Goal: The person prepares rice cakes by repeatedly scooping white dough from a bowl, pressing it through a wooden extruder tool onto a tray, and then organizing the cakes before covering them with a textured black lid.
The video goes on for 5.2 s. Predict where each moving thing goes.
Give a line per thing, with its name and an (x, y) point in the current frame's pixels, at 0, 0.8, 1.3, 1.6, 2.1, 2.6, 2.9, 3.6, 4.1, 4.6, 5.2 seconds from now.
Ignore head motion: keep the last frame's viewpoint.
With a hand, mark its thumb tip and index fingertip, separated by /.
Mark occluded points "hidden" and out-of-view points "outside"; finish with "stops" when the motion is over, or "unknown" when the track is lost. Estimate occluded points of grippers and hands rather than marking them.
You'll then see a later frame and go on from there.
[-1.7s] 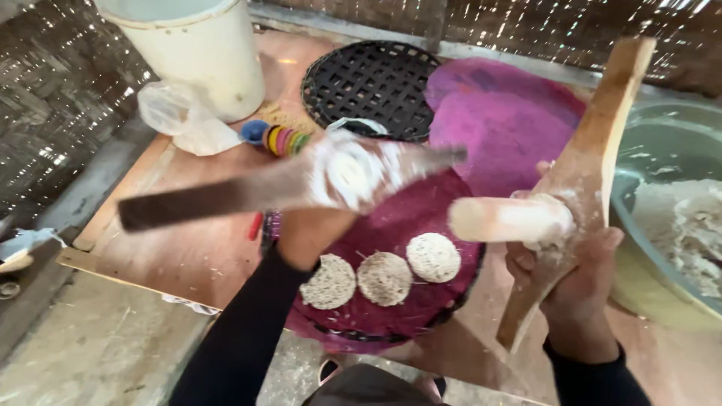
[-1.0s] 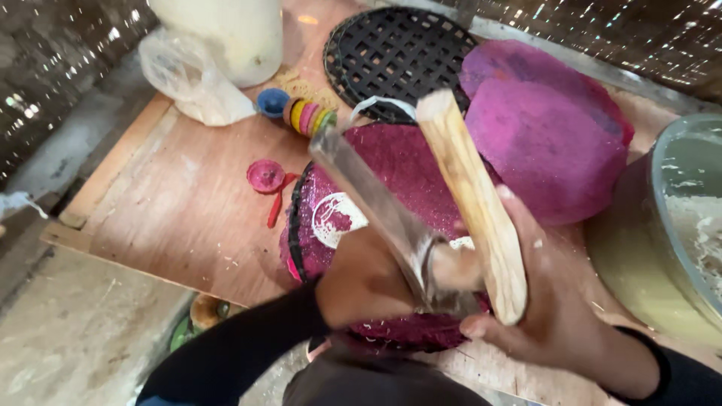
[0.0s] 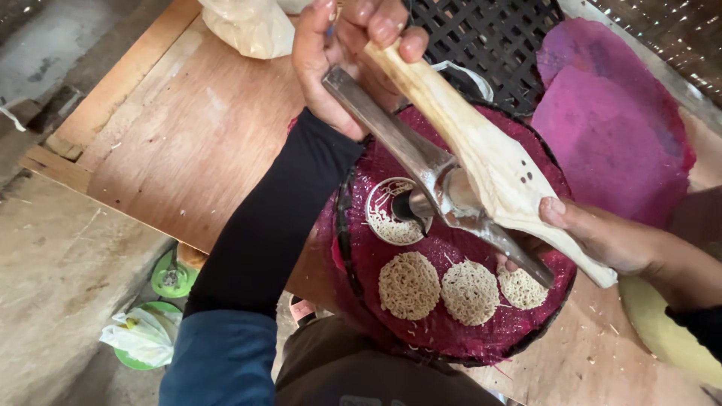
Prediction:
dark wooden extruder barrel with handles: (440, 189) (428, 183) (453, 173) (417, 158) (412, 166) (406, 166) (406, 167) (514, 201) (488, 233) (481, 243) (450, 213)
light wooden plunger with handles: (505, 180) (481, 179) (533, 176) (503, 144) (490, 139) (477, 133) (470, 129) (596, 211) (546, 229) (531, 232) (499, 207)
white ring mold: (398, 211) (398, 211) (398, 211) (416, 223) (406, 226) (412, 226) (446, 223) (452, 240) stops
left hand: outside/(352, 25) (288, 8)/(361, 5) (493, 212)/(474, 159) (484, 196)/(462, 130) (477, 206)/(458, 136) (471, 205)/(456, 136) (469, 202)/(452, 135) (536, 225)/(512, 200) (406, 57)/(454, 117) (391, 91)/(414, 124) (364, 63)/(376, 100)
right hand: (547, 205)/(504, 232) (516, 213)/(506, 235) (606, 217)/(498, 231) (415, 248)/(423, 200) (414, 239)/(416, 210) (404, 254)/(420, 187) (431, 249)/(447, 177) (620, 299)/(565, 269) (578, 244)/(527, 268) (567, 248)/(548, 292) (519, 234)/(542, 271)

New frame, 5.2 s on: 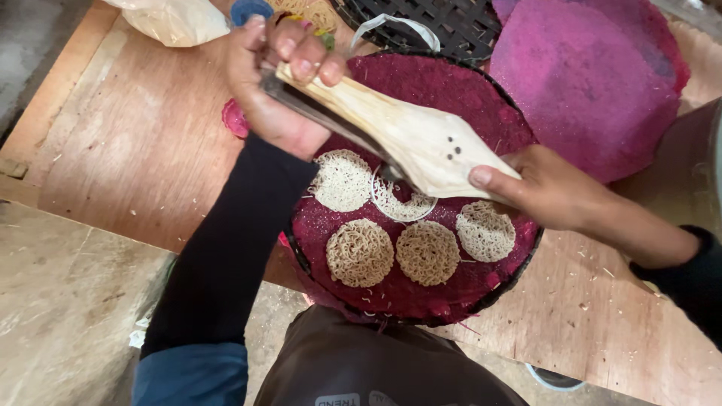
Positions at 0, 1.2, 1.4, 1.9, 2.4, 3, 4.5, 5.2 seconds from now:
dark wooden extruder barrel with handles: (390, 169) (400, 163) (316, 129) (317, 142) (288, 127) (694, 249) outside outside
light wooden plunger with handles: (438, 152) (450, 141) (373, 101) (352, 100) (349, 100) outside outside outside
white ring mold: (404, 193) (404, 193) (413, 193) (408, 191) (459, 177) (436, 183) stops
left hand: (253, 28)/(276, 64) (447, 185)/(442, 129) (417, 152)/(400, 103) (395, 149)/(374, 103) (387, 143)/(372, 102) (668, 232)/(703, 217) outside outside
right hand: (473, 179)/(513, 215) (537, 154)/(482, 192) (419, 208)/(423, 154) (403, 223)/(420, 150) (476, 184)/(506, 120) outside outside outside

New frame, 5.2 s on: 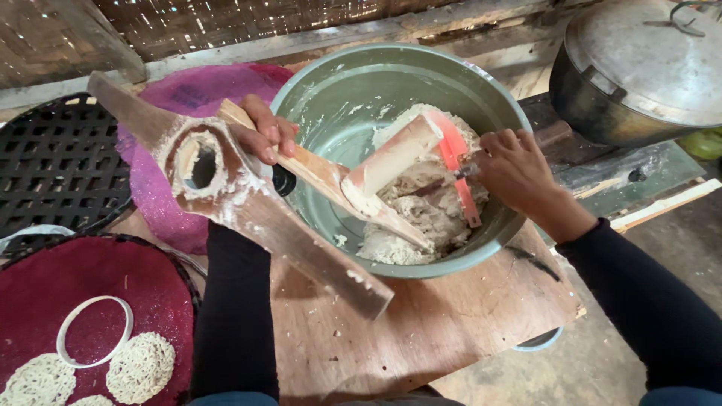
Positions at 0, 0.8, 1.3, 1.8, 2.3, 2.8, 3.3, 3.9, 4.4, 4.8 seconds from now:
dark wooden extruder barrel with handles: (203, 164) (168, 156) (317, 269) (338, 261) (313, 247) (353, 195) (391, 172) (372, 154) (364, 152) (352, 144)
light wooden plunger with handles: (355, 194) (324, 191) (329, 154) (306, 148) (284, 157) (301, 150) (344, 123) (335, 119) (325, 117) (303, 125)
long knife with wooden handle: (485, 164) (450, 201) (451, 190) (457, 186) (526, 204) (480, 248) (452, 176) (483, 171) (460, 183) (436, 186)
left hand: (245, 171)/(269, 161) (207, 165)/(217, 151) (335, 219)/(308, 189) (354, 200)/(325, 191) (326, 201)/(311, 187) (345, 162)/(320, 157) (390, 175)/(377, 156) (378, 159)/(366, 136) (367, 139)/(350, 131) (369, 143)/(320, 132)
right hand: (475, 178)/(478, 162) (462, 210)/(461, 192) (461, 204)/(459, 182) (472, 205)/(461, 188) (440, 231)/(442, 225) (500, 256)/(477, 241) (467, 179)/(470, 181) (508, 188)/(511, 172) (490, 205)/(485, 189) (443, 214)/(449, 193)

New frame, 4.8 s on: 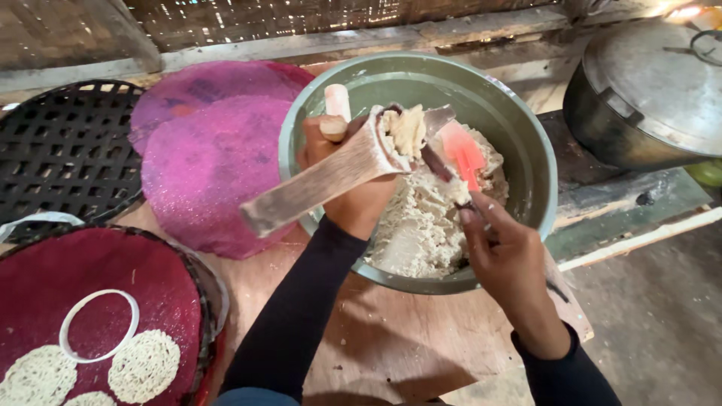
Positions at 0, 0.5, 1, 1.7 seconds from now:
dark wooden extruder barrel with handles: (384, 141) (256, 106) outside outside
light wooden plunger with handles: (336, 118) (320, 154) (267, 340) outside
long knife with wooden handle: (458, 192) (482, 208) (465, 194) (465, 194)
left hand: (401, 141)/(353, 127) (313, 117)/(267, 86) (89, 286)/(117, 230) outside
right hand: (467, 220)/(474, 199) (495, 215)/(497, 212) (336, 268)/(338, 249) outside/(27, 326)

